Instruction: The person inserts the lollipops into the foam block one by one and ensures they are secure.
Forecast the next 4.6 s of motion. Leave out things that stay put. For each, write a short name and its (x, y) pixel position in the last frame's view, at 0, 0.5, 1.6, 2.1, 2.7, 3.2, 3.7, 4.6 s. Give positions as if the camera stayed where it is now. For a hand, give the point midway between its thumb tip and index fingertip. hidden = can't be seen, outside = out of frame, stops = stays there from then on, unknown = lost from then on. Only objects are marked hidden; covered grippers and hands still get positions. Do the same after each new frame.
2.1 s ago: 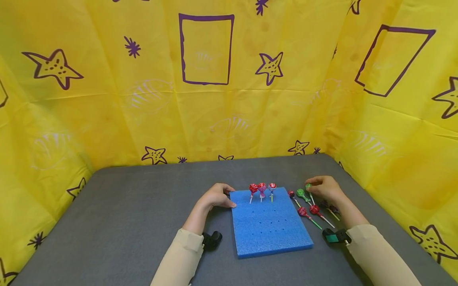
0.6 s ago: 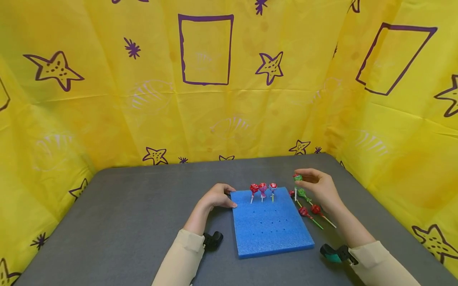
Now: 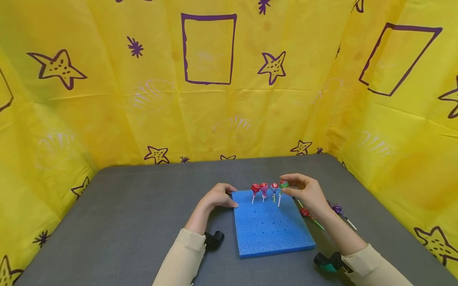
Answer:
green lollipop with white stick: (284, 185) (271, 193) (262, 197) stops
right hand: (279, 185) (267, 192) (256, 197) (254, 200) (255, 199) (267, 190) (288, 182) (301, 183)

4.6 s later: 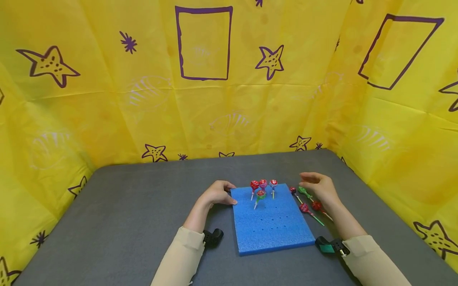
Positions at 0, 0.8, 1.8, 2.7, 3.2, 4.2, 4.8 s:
bright green lollipop: (302, 190) (302, 190) (300, 190) (303, 183) (303, 174) (284, 176) (274, 184)
right hand: (300, 180) (299, 186) (298, 191) (300, 182) (300, 174) (281, 176) (270, 184)

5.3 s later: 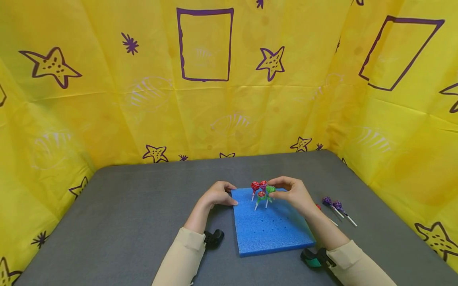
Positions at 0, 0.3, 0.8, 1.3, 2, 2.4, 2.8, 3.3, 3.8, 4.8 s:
right hand: (266, 190) (266, 191) (266, 194) (265, 197) (267, 194) (274, 187) (282, 181) (292, 180) (291, 185) (289, 190)

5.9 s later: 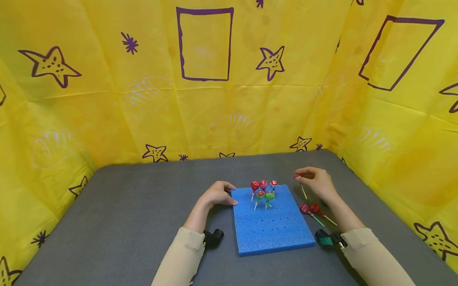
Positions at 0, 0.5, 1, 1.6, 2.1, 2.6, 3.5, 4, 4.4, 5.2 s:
dark pink lollipop with yellowish stick: (298, 176) (297, 172) (298, 170) (295, 173) (286, 180) (280, 187) (279, 192) stops
right hand: (295, 176) (294, 170) (296, 169) (292, 172) (283, 181) (276, 189) (275, 192) (276, 194) (276, 194) (286, 182)

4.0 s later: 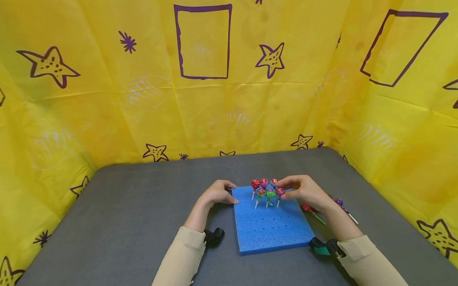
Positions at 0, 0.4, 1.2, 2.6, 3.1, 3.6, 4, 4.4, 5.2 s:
purple lollipop with white stick: (339, 203) (339, 203) (339, 203) (339, 203) (339, 203) (340, 202) (340, 203) (340, 200) (337, 184)
right hand: (277, 193) (276, 193) (286, 181) (339, 192) (337, 198) (336, 201) (336, 201) (335, 198) (334, 182)

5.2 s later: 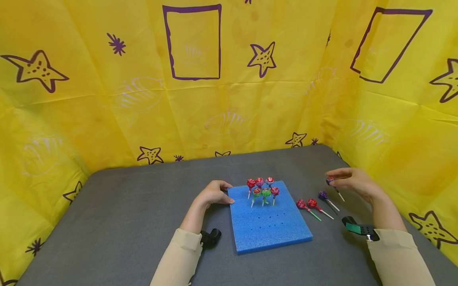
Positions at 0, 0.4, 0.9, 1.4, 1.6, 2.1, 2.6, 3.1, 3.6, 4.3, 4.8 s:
purple lollipop with white stick: (330, 180) (325, 172) (317, 169) (302, 173) (298, 174) (288, 178) (278, 185) (270, 193) (265, 201) (262, 204) (260, 206)
right hand: (328, 179) (322, 172) (314, 169) (300, 173) (296, 174) (286, 179) (276, 186) (267, 195) (262, 202) (259, 206) (257, 208)

